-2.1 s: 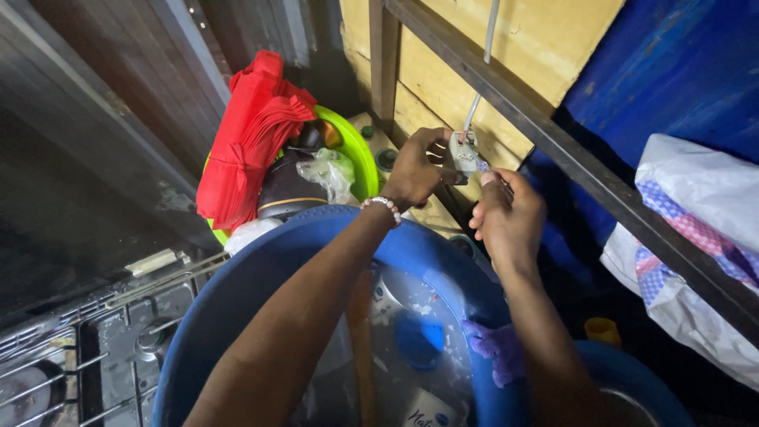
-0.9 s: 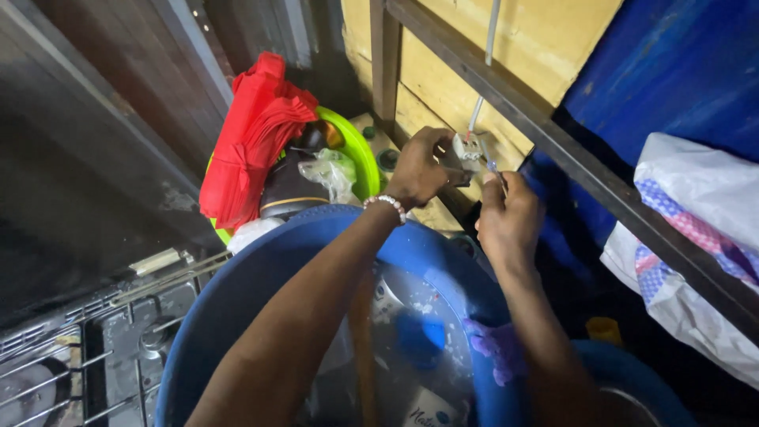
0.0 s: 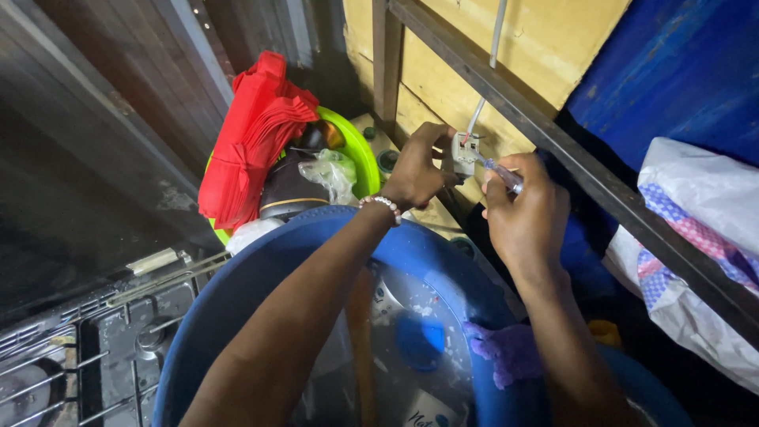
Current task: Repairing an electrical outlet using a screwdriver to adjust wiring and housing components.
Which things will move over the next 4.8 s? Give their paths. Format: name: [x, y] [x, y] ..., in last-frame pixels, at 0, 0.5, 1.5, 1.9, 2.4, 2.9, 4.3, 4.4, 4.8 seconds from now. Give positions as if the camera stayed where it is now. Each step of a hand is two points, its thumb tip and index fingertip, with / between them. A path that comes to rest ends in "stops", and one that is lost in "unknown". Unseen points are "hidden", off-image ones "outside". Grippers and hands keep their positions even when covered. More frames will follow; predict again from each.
white circuit breaker: [465, 152] [464, 151] [465, 150] [466, 149] [467, 151] [464, 151] [446, 168] [439, 165] [416, 168]
clear-handled tester screwdriver: [500, 173] [505, 179] [497, 162] [497, 152] [499, 164] [493, 172] [516, 200] [516, 207] [497, 230]
left hand: [458, 180]/[456, 135] [457, 176]/[452, 129] [459, 174]/[452, 132] [461, 170]/[454, 130] [461, 176]/[450, 135] [465, 175]/[447, 136] [449, 192]/[436, 158] [444, 190]/[428, 155] [424, 166]/[413, 166]
right hand: [491, 178]/[499, 170] [496, 183]/[505, 176] [492, 167]/[497, 161] [487, 147]/[493, 160] [484, 157]/[492, 164] [480, 167]/[486, 170] [511, 200]/[515, 194] [515, 211]/[519, 202] [502, 237]/[501, 227]

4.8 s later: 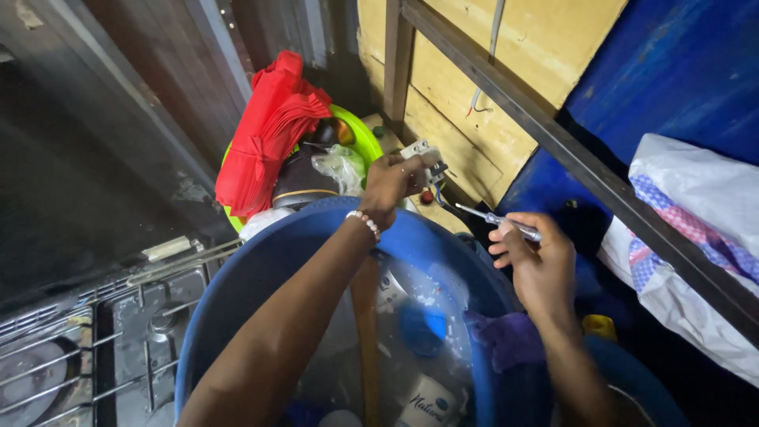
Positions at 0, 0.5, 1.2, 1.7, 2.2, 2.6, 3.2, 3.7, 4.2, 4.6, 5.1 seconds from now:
white circuit breaker: [423, 163] [426, 177] [422, 178] [424, 178] [419, 179] [432, 181] [426, 178] [429, 175] [421, 171] stops
clear-handled tester screwdriver: [499, 221] [482, 205] [473, 198] [472, 194] [466, 200] [481, 195] [484, 199] [488, 197] [479, 195] [468, 194] [470, 193]
left hand: [431, 160]/[421, 161] [434, 173]/[424, 175] [435, 179]/[422, 179] [437, 181]/[426, 182] [433, 179]/[421, 178] [447, 183]/[430, 183] [444, 174]/[423, 175] [443, 175]/[429, 177] [431, 163]/[419, 169] [419, 153]/[410, 162] [426, 151]/[412, 162]
right hand: [504, 227]/[504, 218] [485, 209]/[489, 199] [480, 201]/[482, 194] [479, 200]/[473, 184] [478, 201]/[486, 205] [487, 199]/[478, 187] [478, 208]/[489, 186] [486, 203]/[493, 191] [476, 200]/[484, 189] [476, 194]/[489, 200] [468, 199]/[469, 186]

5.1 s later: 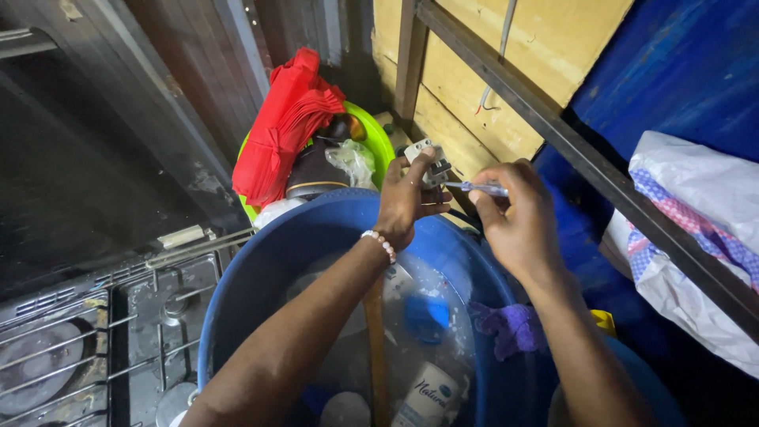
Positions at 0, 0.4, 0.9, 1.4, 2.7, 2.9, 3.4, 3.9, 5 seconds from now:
white circuit breaker: [428, 163] [429, 161] [430, 162] [432, 166] [427, 165] [427, 166] [417, 157] [449, 117] [549, 148]
clear-handled tester screwdriver: [477, 187] [469, 187] [471, 187] [474, 186] [470, 189] [475, 183] [491, 212] [492, 207] [530, 181]
thick black three-wire cable: [461, 216] [461, 216] [461, 216] [461, 216] [461, 216] [461, 216] [461, 216] [481, 199] [523, 188]
left hand: [435, 147]/[421, 158] [438, 148]/[421, 158] [439, 150]/[421, 161] [445, 152]/[425, 167] [440, 150]/[421, 171] [440, 150]/[421, 171] [419, 139]/[409, 162] [448, 95]/[446, 122] [600, 124]/[580, 142]
right hand: [474, 193]/[476, 180] [460, 193]/[464, 180] [460, 188]/[473, 186] [473, 190]/[471, 182] [478, 177]/[490, 182] [482, 187]/[483, 177] [510, 177]/[519, 173] [480, 205]/[480, 201] [554, 165]/[565, 164]

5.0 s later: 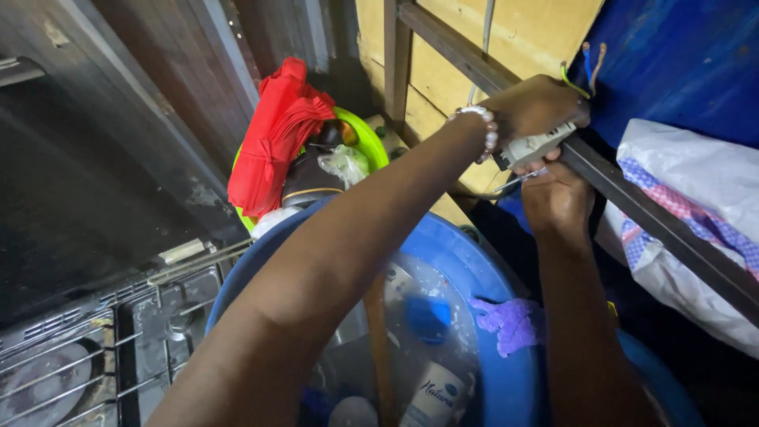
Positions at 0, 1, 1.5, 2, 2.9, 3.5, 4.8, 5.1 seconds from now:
white circuit breaker: [536, 145] [412, 248] [400, 299] [392, 284] [386, 285] [491, 256] [469, 239] [472, 235]
clear-handled tester screwdriver: [522, 177] [498, 194] [543, 209] [567, 191] [538, 246] hidden hidden hidden
thick black three-wire cable: [510, 187] [508, 150] [544, 145] [559, 138] [544, 138] [526, 141] [497, 129] [494, 126]
purple cloth: [510, 324] [510, 324] [510, 324] [535, 315] [522, 284] hidden [580, 278] [597, 288]
left hand: [585, 118]/[567, 137] [428, 175]/[445, 202] [437, 266]/[441, 250] [433, 241]/[430, 236] [422, 248]/[422, 243] [539, 230]/[526, 238] [507, 207]/[475, 223] [505, 205]/[475, 221]
right hand: [545, 160]/[555, 158] [522, 130]/[501, 148] [517, 197]/[520, 216] [555, 205]/[567, 208] [515, 254]/[511, 241] [514, 276]/[508, 259] [591, 287]/[604, 285] [599, 305]/[619, 295]

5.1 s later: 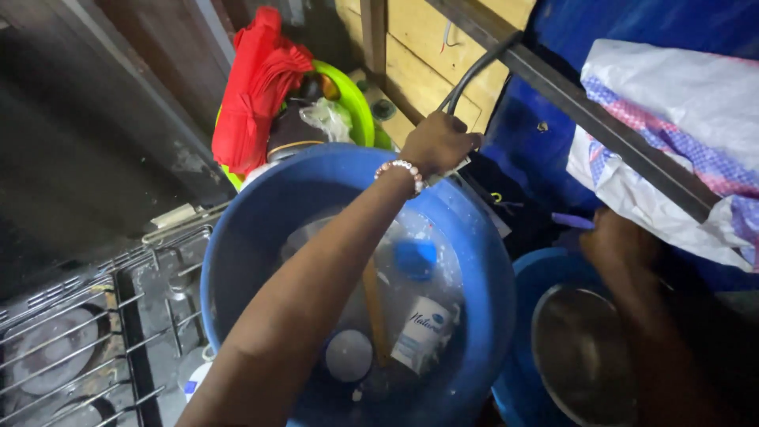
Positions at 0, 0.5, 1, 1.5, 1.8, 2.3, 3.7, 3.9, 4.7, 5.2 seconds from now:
white circuit breaker: [451, 168] [446, 175] [428, 187] [403, 189] [365, 162] [74, 273] outside outside outside outside
clear-handled tester screwdriver: hidden hidden hidden hidden [548, 200] [327, 226] outside [41, 388] [122, 296] [137, 284]
thick black three-wire cable: [474, 71] [485, 74] [501, 88] [501, 88] [501, 88] [501, 88] hidden hidden hidden hidden
purple cloth: [573, 221] [553, 219] [501, 245] [499, 245] [497, 247] hidden hidden hidden hidden hidden
black two-wire cable with taped end: hidden hidden hidden hidden hidden hidden outside outside [108, 284] [125, 272]
left hand: [481, 136]/[453, 154] [488, 146]/[463, 161] [480, 158]/[476, 158] [446, 157]/[441, 156] [371, 95]/[389, 116] outside/[55, 239] outside outside outside outside
right hand: [575, 236]/[594, 226] [579, 224]/[570, 217] [513, 234]/[515, 222] [505, 227]/[531, 214] [515, 197]/[522, 187] [290, 232]/[292, 215] outside outside/[10, 365] [105, 277]/[117, 272] [124, 272]/[135, 271]

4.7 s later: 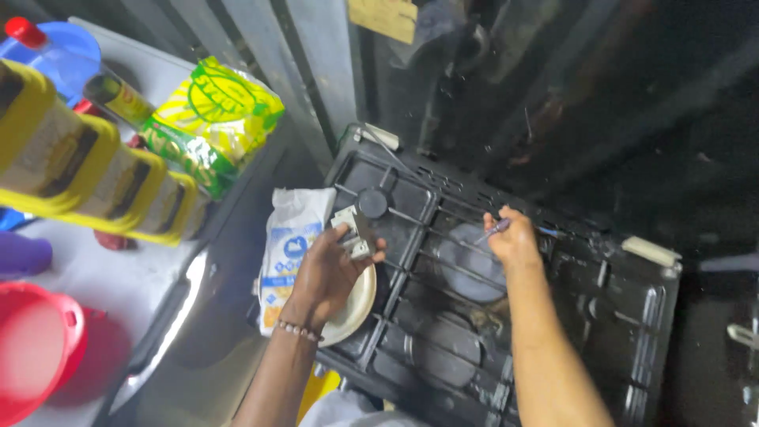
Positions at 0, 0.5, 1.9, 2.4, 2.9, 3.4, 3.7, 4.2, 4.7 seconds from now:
white circuit breaker: [355, 234] [327, 205] [316, 138] [317, 114] [343, 135] [347, 141] [338, 135] [351, 138] [340, 125]
clear-handled tester screwdriver: [492, 231] [497, 225] [454, 173] [426, 221] [404, 260] [398, 252] hidden hidden hidden
black two-wire cable with taped end: [504, 221] [512, 216] [489, 96] [376, 201] [408, 194] [400, 185] [389, 194] [378, 195] [377, 206]
left hand: [343, 223]/[363, 227] [314, 194]/[339, 202] [285, 113]/[324, 130] [294, 90]/[332, 96] [345, 151]/[344, 108] [357, 136]/[361, 130] [332, 101]/[346, 116] [347, 103]/[358, 114] [334, 102]/[349, 112]
right hand: [502, 209]/[505, 209] [502, 208]/[505, 213] [485, 107]/[436, 149] [382, 218]/[371, 238] [406, 209]/[383, 228] [401, 201]/[381, 226] [393, 208]/[379, 240] [383, 210]/[372, 245] [380, 220]/[366, 253]

